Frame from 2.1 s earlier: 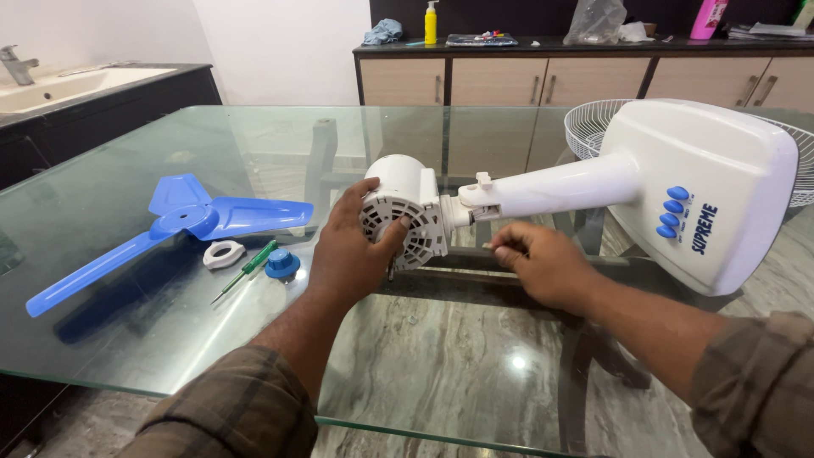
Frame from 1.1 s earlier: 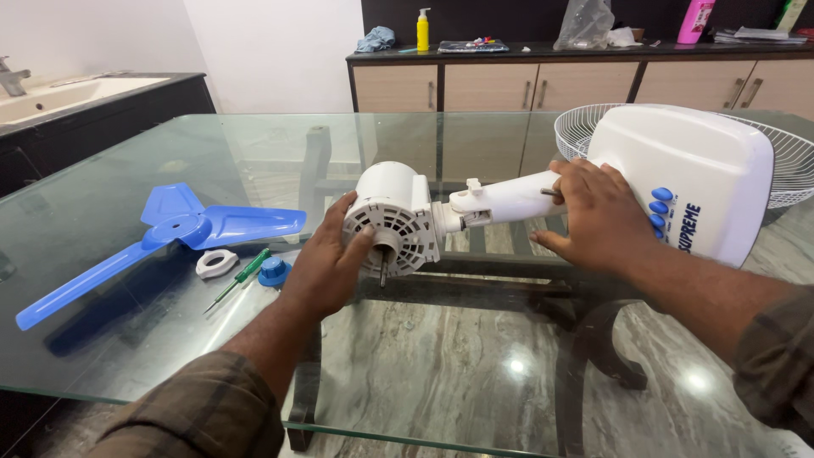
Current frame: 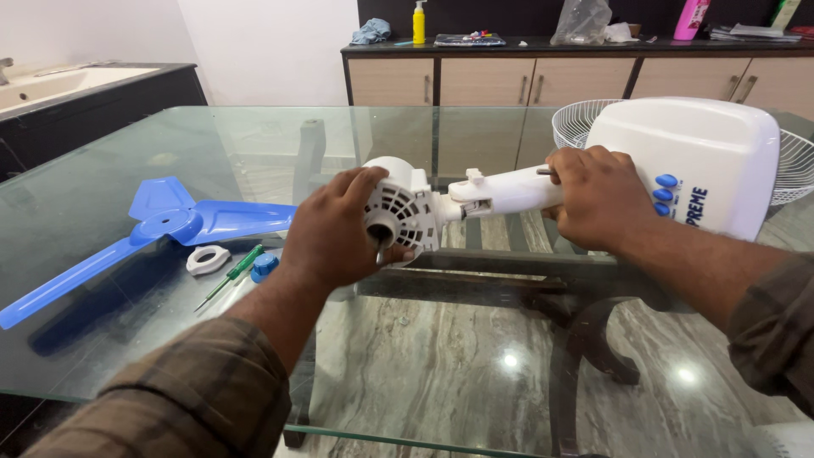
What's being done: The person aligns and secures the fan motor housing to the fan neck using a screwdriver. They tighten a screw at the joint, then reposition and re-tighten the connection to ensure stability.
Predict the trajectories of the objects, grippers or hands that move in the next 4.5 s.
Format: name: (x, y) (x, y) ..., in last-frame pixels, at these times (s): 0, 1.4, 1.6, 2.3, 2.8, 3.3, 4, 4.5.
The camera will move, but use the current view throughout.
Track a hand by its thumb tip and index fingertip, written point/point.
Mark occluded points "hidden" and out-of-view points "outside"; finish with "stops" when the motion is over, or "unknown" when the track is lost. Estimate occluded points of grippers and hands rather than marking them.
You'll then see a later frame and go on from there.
small metal screw: (544, 172) (549, 145) (542, 141) (542, 147) (549, 165) (553, 166) (548, 191) (547, 200)
left hand: (417, 261)/(382, 173) (410, 190)/(366, 131) (403, 187)/(363, 130) (391, 181)/(359, 154) (397, 197)/(340, 142) (405, 205)/(324, 155) (414, 257)/(321, 176) (417, 254)/(316, 181)
right hand: (550, 212)/(555, 168) (548, 207)/(559, 149) (540, 207)/(556, 148) (541, 209)/(555, 153) (534, 208)/(554, 151) (544, 215)/(554, 152) (557, 212)/(557, 176) (530, 216)/(557, 187)

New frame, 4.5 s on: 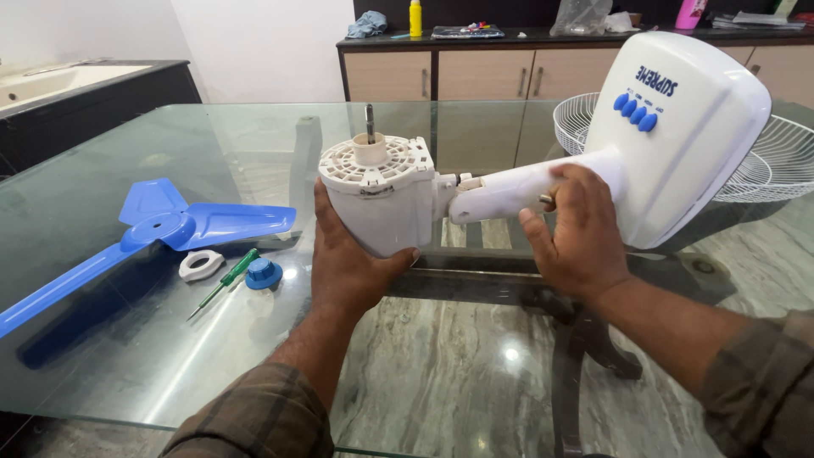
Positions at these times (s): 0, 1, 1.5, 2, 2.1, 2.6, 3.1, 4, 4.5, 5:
small metal screw: (546, 198) (477, 250) (471, 253) (468, 225) (467, 223) (466, 225) (466, 223) (463, 218) (459, 215) hidden
left hand: (412, 255)/(307, 181) (477, 292)/(463, 284) (472, 262)/(466, 253) (464, 266)/(467, 226) (466, 269)/(467, 224) (468, 272)/(466, 223) (442, 252)/(431, 230) (409, 223)/(341, 172) (408, 222)/(337, 178) (406, 224)/(328, 174)
right hand: (529, 215)/(556, 184) (486, 253)/(481, 252) (479, 256)/(469, 249) (474, 236)/(468, 231) (473, 233)/(469, 230) (472, 229)/(463, 236) (472, 226)/(466, 232) (466, 230)/(466, 223) (459, 228)/(461, 229) (549, 198)/(545, 213)

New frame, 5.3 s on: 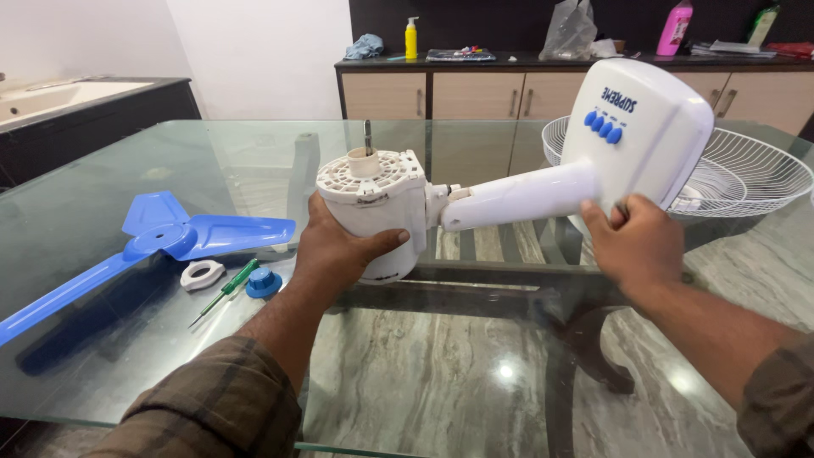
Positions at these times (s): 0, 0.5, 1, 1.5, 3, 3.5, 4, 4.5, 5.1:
white table fan body: (532, 195) (531, 190) (539, 193) (537, 209) (546, 202) (549, 196) (552, 195) (545, 197) (543, 196)
small metal screw: hidden hidden hidden hidden (484, 190) (477, 181) (478, 163) (496, 166) (481, 193)
left hand: (402, 236)/(329, 189) (398, 248)/(333, 198) (399, 221)/(367, 216) (387, 207)/(374, 241) (407, 233)/(352, 201) (406, 238)/(344, 203) (405, 238)/(346, 203) (405, 233)/(346, 207) (403, 229)/(346, 206)
right hand: (584, 208)/(617, 235) (620, 195)/(665, 191) (642, 156)/(706, 157) (627, 146)/(699, 139) (479, 254)/(476, 185) (475, 241)/(480, 184) (470, 239)/(480, 176) (472, 222)/(497, 173) (489, 199)/(494, 190)

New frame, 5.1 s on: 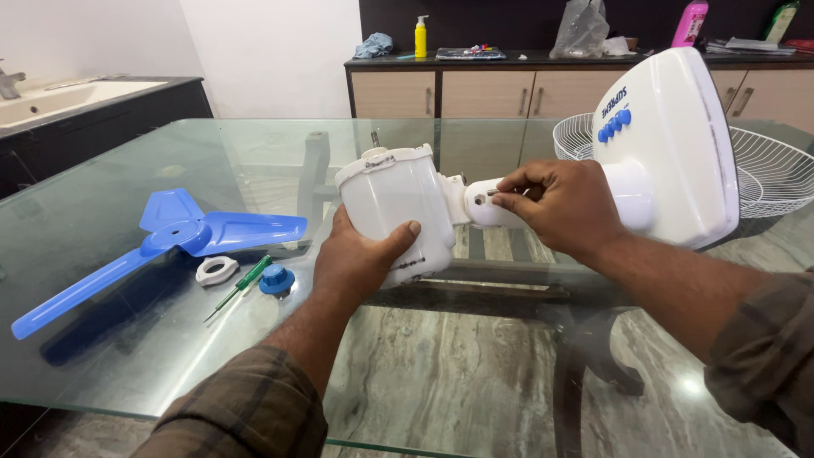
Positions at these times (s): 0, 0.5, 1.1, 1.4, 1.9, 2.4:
right hand: (501, 200)/(505, 191) (485, 200)/(500, 190) (487, 201)/(492, 194) (490, 207)/(500, 206) (486, 211)/(489, 200) (475, 207)/(484, 199)

